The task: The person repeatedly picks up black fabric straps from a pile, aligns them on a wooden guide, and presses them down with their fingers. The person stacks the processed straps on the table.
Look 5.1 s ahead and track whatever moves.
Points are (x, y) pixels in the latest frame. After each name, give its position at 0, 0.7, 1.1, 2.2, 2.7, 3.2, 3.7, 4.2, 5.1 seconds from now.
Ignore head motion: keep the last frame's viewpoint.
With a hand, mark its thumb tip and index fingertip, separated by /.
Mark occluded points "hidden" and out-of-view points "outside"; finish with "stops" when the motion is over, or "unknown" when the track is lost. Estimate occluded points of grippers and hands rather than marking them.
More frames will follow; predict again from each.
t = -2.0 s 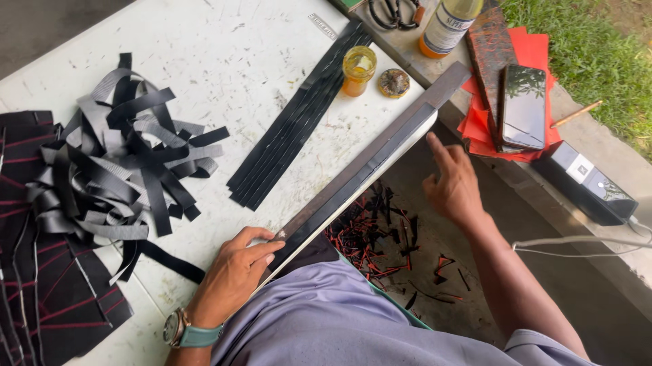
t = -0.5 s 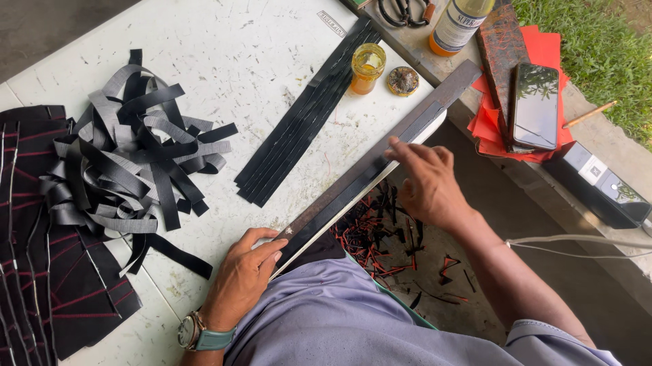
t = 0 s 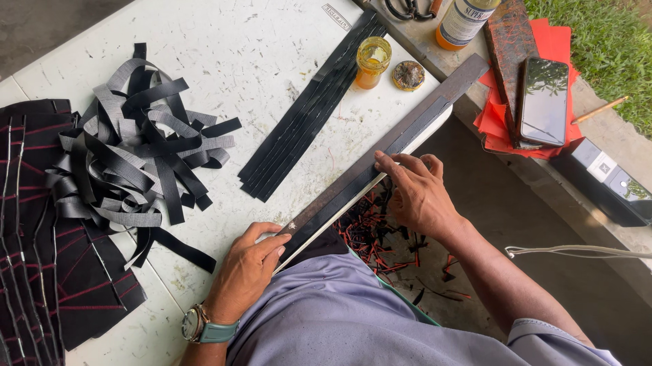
round glue-crusted jar lid: (409, 75) (409, 75) (402, 74) (406, 70) (392, 61) stops
left hand: (283, 250)/(288, 236) (282, 251)/(286, 238) (280, 250)/(285, 238) (282, 253)/(279, 243) (280, 252)/(278, 249) (283, 255)/(276, 238) (285, 261)/(276, 243) stops
right hand: (404, 193)/(377, 153) (432, 130)/(456, 73) (406, 81)/(417, 25) (410, 72)/(434, 16) (414, 64)/(425, 24) (447, 105)/(447, 59) (439, 107)/(449, 56) (436, 117)/(434, 61) (445, 113)/(446, 77)

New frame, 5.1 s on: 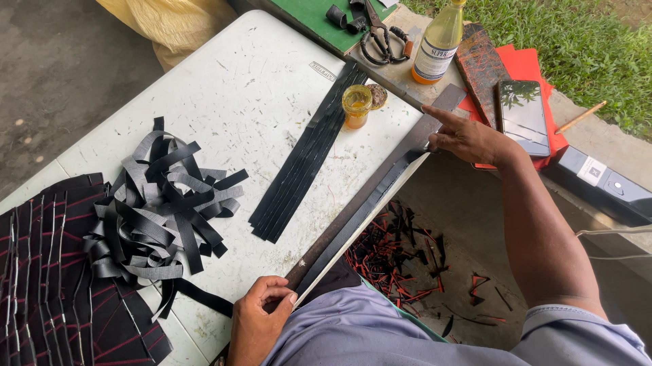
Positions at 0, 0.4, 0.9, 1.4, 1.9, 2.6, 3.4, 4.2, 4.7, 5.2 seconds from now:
black fabric strap: (362, 216) (362, 214) (363, 213) (364, 210) (363, 202) (291, 147) (287, 142) (298, 143) stops
black fabric strap: hidden hidden hidden hidden hidden hidden hidden (183, 197) (100, 173) (308, 158)
left hand: (293, 296)/(285, 283) (293, 295)/(286, 282) (292, 296)/(285, 283) (291, 295)/(284, 283) (287, 295)/(277, 283) (236, 215)/(221, 211) (235, 213)/(218, 209) (165, 215)/(162, 216) (106, 195)/(116, 193) (182, 290)/(190, 278)
right hand: (430, 139)/(426, 107) (429, 134)/(438, 84) (426, 130)/(435, 72) (438, 136)/(434, 88) (447, 109)/(452, 52) (343, 64)/(340, 30) (331, 65)/(332, 32) (211, 203)/(206, 152) (146, 153)/(55, 86) (435, 44)/outside

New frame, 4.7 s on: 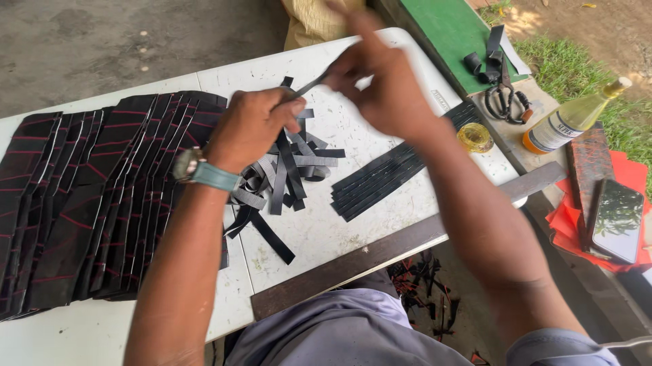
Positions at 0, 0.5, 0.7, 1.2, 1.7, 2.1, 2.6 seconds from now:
black fabric strap: (308, 87) (445, 146) (441, 202) (452, 210) stops
left hand: (297, 106)/(296, 108) (300, 202)/(304, 198) (337, 242)/(338, 246) (362, 249)/(359, 241) (363, 246)/(360, 241) (369, 247)/(361, 242) (370, 245)/(362, 246)
right hand: (342, 87)/(346, 15) (601, 98)/(651, 50) (566, 160)/(592, 125) (544, 177)/(561, 146) (547, 177)/(563, 144) (543, 187)/(549, 150) (505, 204)/(536, 166)

